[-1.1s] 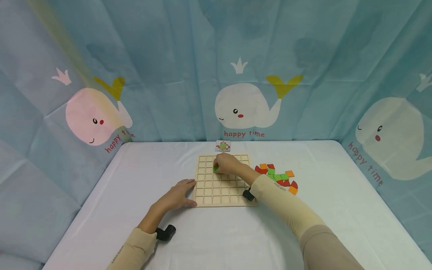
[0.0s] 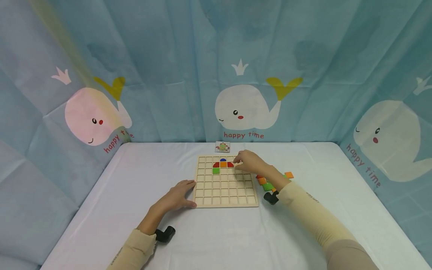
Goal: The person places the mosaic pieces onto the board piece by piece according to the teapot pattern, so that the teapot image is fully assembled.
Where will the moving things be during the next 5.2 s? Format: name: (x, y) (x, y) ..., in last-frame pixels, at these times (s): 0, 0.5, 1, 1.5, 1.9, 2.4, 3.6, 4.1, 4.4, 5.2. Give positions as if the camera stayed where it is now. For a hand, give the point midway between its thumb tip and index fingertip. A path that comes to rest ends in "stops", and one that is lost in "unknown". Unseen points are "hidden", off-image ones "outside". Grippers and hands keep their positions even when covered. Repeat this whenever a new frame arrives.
green square tile: hidden hidden hidden (283, 177) (283, 177) (283, 175) (234, 168) (224, 170) stops
right hand: (230, 167) (257, 169) (273, 176) (278, 179) (278, 179) (277, 177) (228, 170) (220, 172) (219, 173) (231, 168)

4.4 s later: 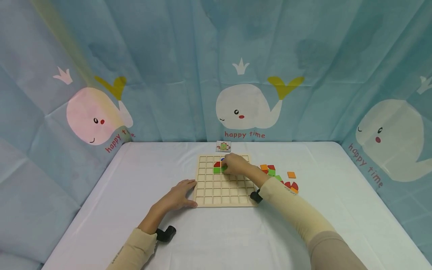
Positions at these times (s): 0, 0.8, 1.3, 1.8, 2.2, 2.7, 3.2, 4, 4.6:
green square tile: (272, 173) hidden hidden (273, 174) (276, 173) (277, 173) (276, 173) (264, 168) (247, 167)
right hand: (219, 172) (232, 167) (254, 170) (269, 175) (271, 175) (273, 174) (272, 174) (260, 170) (242, 168)

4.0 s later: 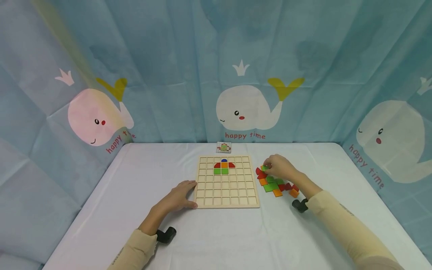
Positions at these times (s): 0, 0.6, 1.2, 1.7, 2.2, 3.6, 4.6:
green square tile: (264, 169) (247, 167) (235, 168) (232, 170) stops
right hand: (260, 171) (243, 169) (230, 171) (228, 173) (228, 173) (285, 176) (287, 180)

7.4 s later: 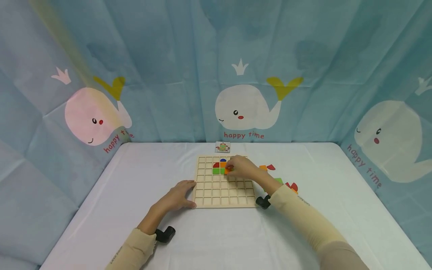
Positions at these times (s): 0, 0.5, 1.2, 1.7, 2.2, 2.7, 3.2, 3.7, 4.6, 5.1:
orange square tile: (228, 172) (217, 176) stops
green square tile: (279, 180) (279, 180) (279, 180) (279, 180) (279, 180) (278, 180) (278, 180) (281, 178) (259, 171) (240, 171)
right hand: (222, 174) (212, 179) (211, 181) (216, 178) (240, 176) (263, 178) (272, 181) (276, 181) (255, 174) (236, 173)

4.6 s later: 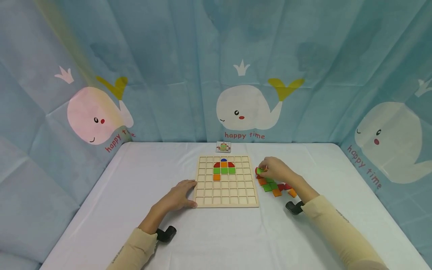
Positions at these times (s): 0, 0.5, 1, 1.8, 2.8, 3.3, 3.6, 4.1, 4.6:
green square tile: (259, 171) (241, 171) (231, 172) (224, 176) stops
right hand: (256, 174) (236, 173) (227, 175) (220, 179) (254, 178) (263, 181) (264, 181) stops

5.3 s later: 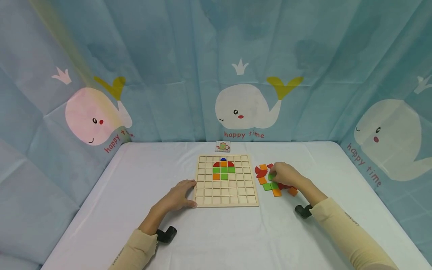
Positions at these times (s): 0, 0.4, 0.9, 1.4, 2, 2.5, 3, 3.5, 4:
orange square tile: (262, 180) (262, 180) (259, 181) (259, 182) (258, 180) (245, 176) (232, 176) stops
right hand: (267, 180) (264, 180) (255, 186) (254, 187) (254, 183) (240, 178) (228, 178) (227, 179) (233, 172)

